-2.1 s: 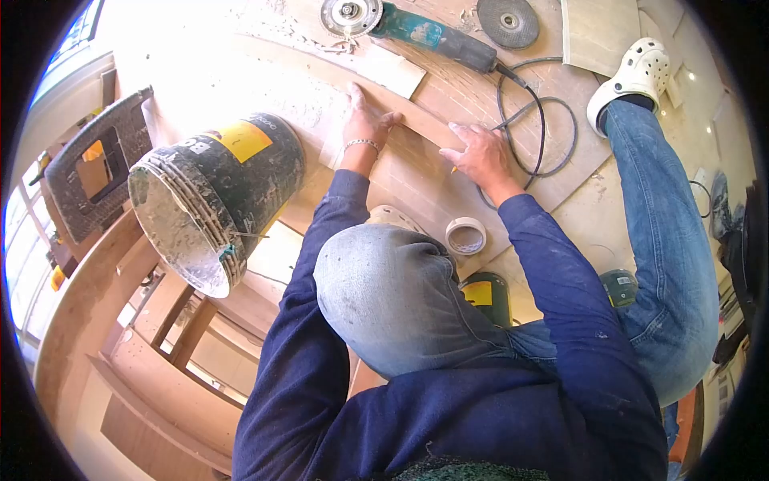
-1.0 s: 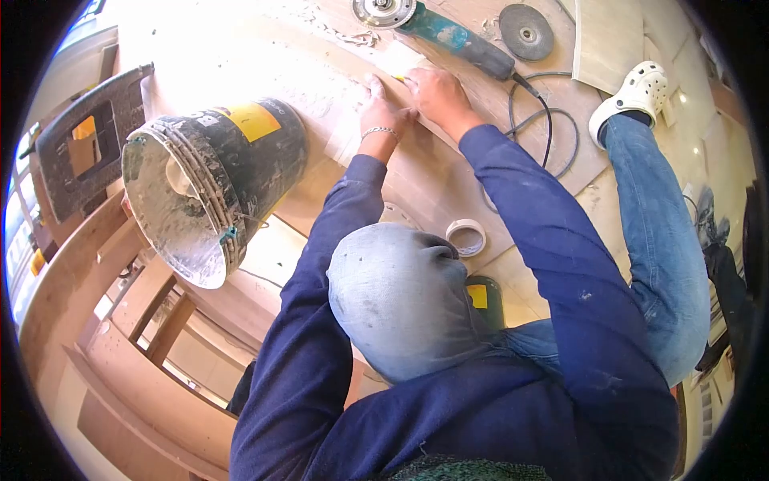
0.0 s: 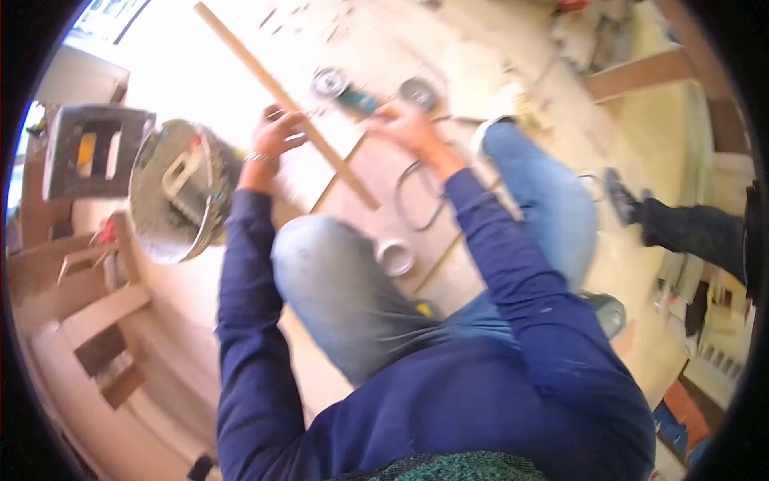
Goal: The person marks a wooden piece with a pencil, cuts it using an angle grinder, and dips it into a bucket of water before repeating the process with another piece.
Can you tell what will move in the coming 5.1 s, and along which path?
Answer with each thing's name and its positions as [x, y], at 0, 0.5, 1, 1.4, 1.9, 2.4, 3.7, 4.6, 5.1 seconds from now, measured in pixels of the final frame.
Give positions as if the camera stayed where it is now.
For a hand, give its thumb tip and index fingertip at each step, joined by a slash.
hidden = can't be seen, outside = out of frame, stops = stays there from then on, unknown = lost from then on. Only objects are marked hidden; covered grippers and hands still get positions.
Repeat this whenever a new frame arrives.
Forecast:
long wooden strip: [286, 103] outside [668, 111] [570, 192] [533, 192] stops
yellow pencil: [374, 117] [647, 188] [704, 235] [583, 230] [529, 240] hidden [625, 72] hidden hidden
teal angle grinder: [354, 97] [354, 97] [354, 97] [354, 97] [354, 97] [354, 97] [354, 97] [357, 100] [447, 146]
left hand: [297, 114]/[286, 106] [422, 121]/[373, 38] [194, 130]/[204, 107] [169, 175]/[175, 162] [85, 425]/[55, 347] unknown
right hand: [364, 127]/[375, 117] [634, 201]/[656, 170] [693, 234]/[693, 229] [574, 232]/[572, 240] [521, 240]/[523, 249] unknown

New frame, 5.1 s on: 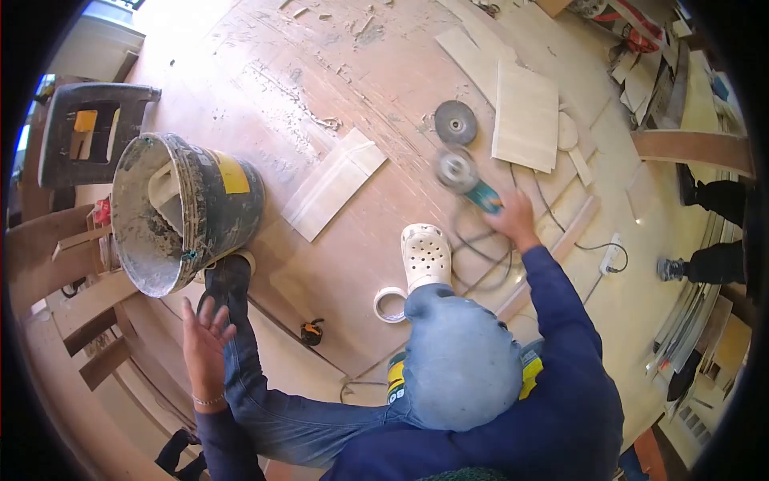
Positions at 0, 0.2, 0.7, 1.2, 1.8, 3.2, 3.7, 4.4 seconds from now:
yellow pencil: hidden hidden hidden hidden [261, 322] [280, 298] [289, 305] hidden
teal angle grinder: [479, 192] [500, 212] stops
wide rectangular cream tile: [526, 117] [526, 117] [526, 117] [524, 117] [519, 83] [295, 62] [463, 54] [495, 100]
left hand: [180, 313]/[190, 299] [225, 302]/[224, 290] [372, 229]/[375, 218] [309, 270]/[322, 270] [254, 326]/[270, 316] [284, 306]/[294, 296] [297, 303]/[296, 298] [327, 253]/[329, 257]
right hand: [489, 213]/[497, 199] [506, 231]/[517, 216] [401, 224]/[398, 211] [526, 145]/[540, 149] [539, 89]/[546, 84] [309, 52]/[325, 38] [490, 57]/[499, 60] [399, 132]/[394, 98]

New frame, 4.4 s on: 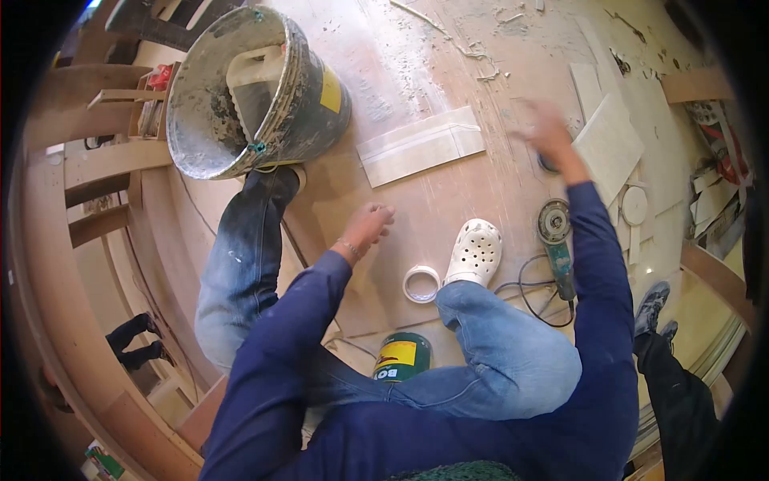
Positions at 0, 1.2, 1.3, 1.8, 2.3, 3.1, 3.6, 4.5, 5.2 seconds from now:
teal angle grinder: [559, 253] [559, 253] [559, 253] [558, 253] [555, 237] [452, 134] [416, 90] [410, 85] [410, 86]
narrow cream tile piece: [421, 146] [434, 108] [438, 113] [438, 113] [434, 110] [449, 106] stops
left hand: [393, 209]/[390, 213] [376, 214]/[369, 198] [358, 214]/[351, 198] [395, 168]/[376, 157] [456, 165]/[436, 146] [464, 219]/[446, 178] [451, 205]/[438, 184] [449, 218]/[443, 186] [451, 218]/[442, 191]
right hand: [514, 131]/[524, 99] [449, 147]/[475, 121] [502, 186]/[531, 168] [552, 269]/[577, 258] [545, 272]/[559, 265] [449, 172]/[448, 158] [422, 129]/[441, 101] [413, 121]/[436, 95] [412, 125]/[435, 99]

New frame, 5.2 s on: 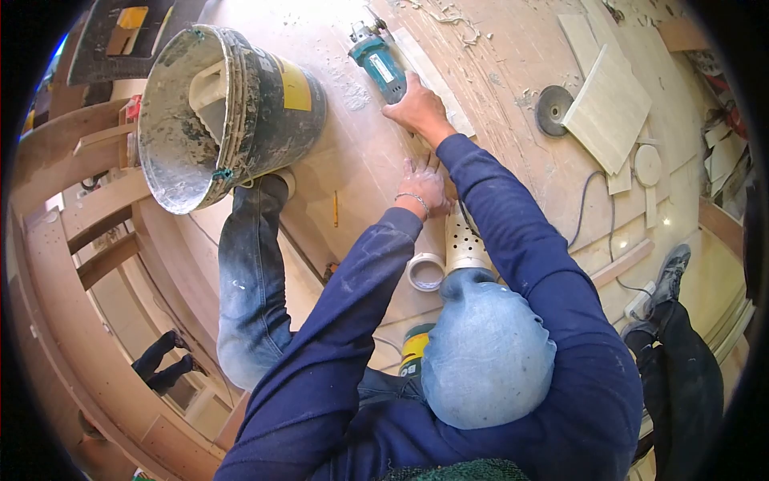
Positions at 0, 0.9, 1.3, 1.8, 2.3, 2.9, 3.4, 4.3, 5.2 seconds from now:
teal angle grinder: [381, 67] [384, 75] [385, 76] [388, 82] [384, 75] [397, 88] [393, 85] [391, 82] [400, 93]
left hand: [450, 202]/[437, 173] [452, 201]/[436, 168] [450, 202]/[435, 167] [450, 201]/[438, 163] [451, 197]/[439, 163] [451, 201]/[438, 165] [447, 201]/[438, 167] [394, 152]/[400, 137] [390, 151]/[403, 131]
right hand: [389, 109]/[412, 76] [395, 118]/[419, 85] [397, 119]/[421, 84] [402, 124]/[424, 91] [399, 116]/[420, 84] [409, 129]/[431, 96] [407, 126]/[428, 94] [402, 122]/[425, 94] [409, 136]/[435, 105]

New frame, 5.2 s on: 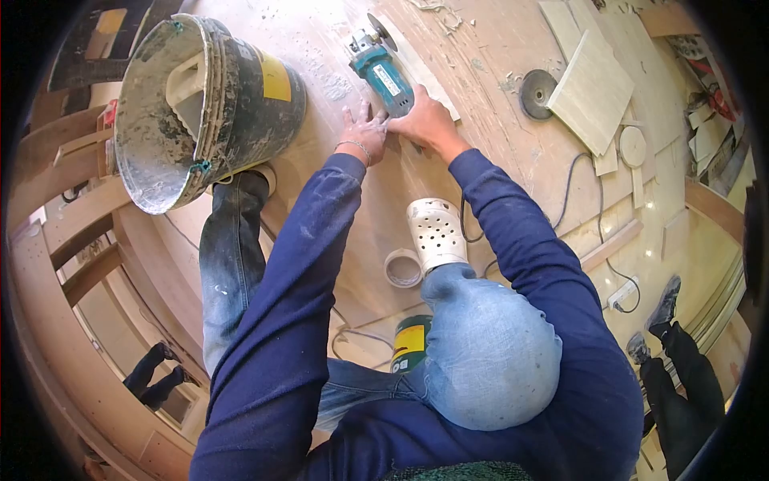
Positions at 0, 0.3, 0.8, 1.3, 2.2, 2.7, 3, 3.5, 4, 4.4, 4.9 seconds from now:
teal angle grinder: [383, 78] [376, 69] [384, 80] [391, 89] [396, 99] [387, 85] [399, 104] [387, 86] [400, 105] [393, 92] [402, 108]
right hand: [392, 122]/[419, 91] [385, 114]/[411, 83] [396, 125]/[420, 93] [400, 134]/[423, 102] [406, 143]/[429, 109] [396, 131]/[421, 98] [412, 151]/[434, 114] [399, 132]/[421, 101] [413, 153]/[435, 117] [403, 138]/[425, 106] [417, 155]/[437, 120]

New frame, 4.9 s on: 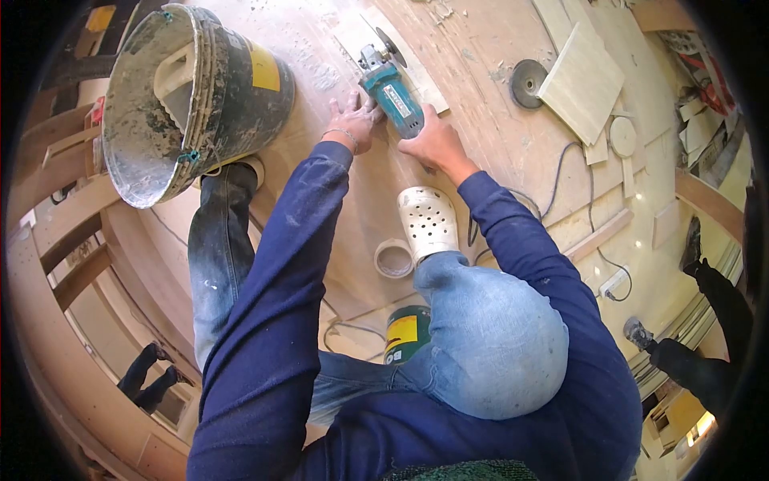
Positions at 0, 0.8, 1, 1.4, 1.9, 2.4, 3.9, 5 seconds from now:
teal angle grinder: [392, 96] [400, 108] [390, 94] [399, 106] [392, 97] [405, 119] [396, 103] [398, 103]
right hand: [407, 143]/[427, 108] [413, 153]/[431, 118] [403, 142]/[424, 108] [411, 153]/[429, 117] [406, 145]/[424, 110] [417, 162]/[434, 127] [409, 148]/[428, 116] [411, 150]/[429, 116]

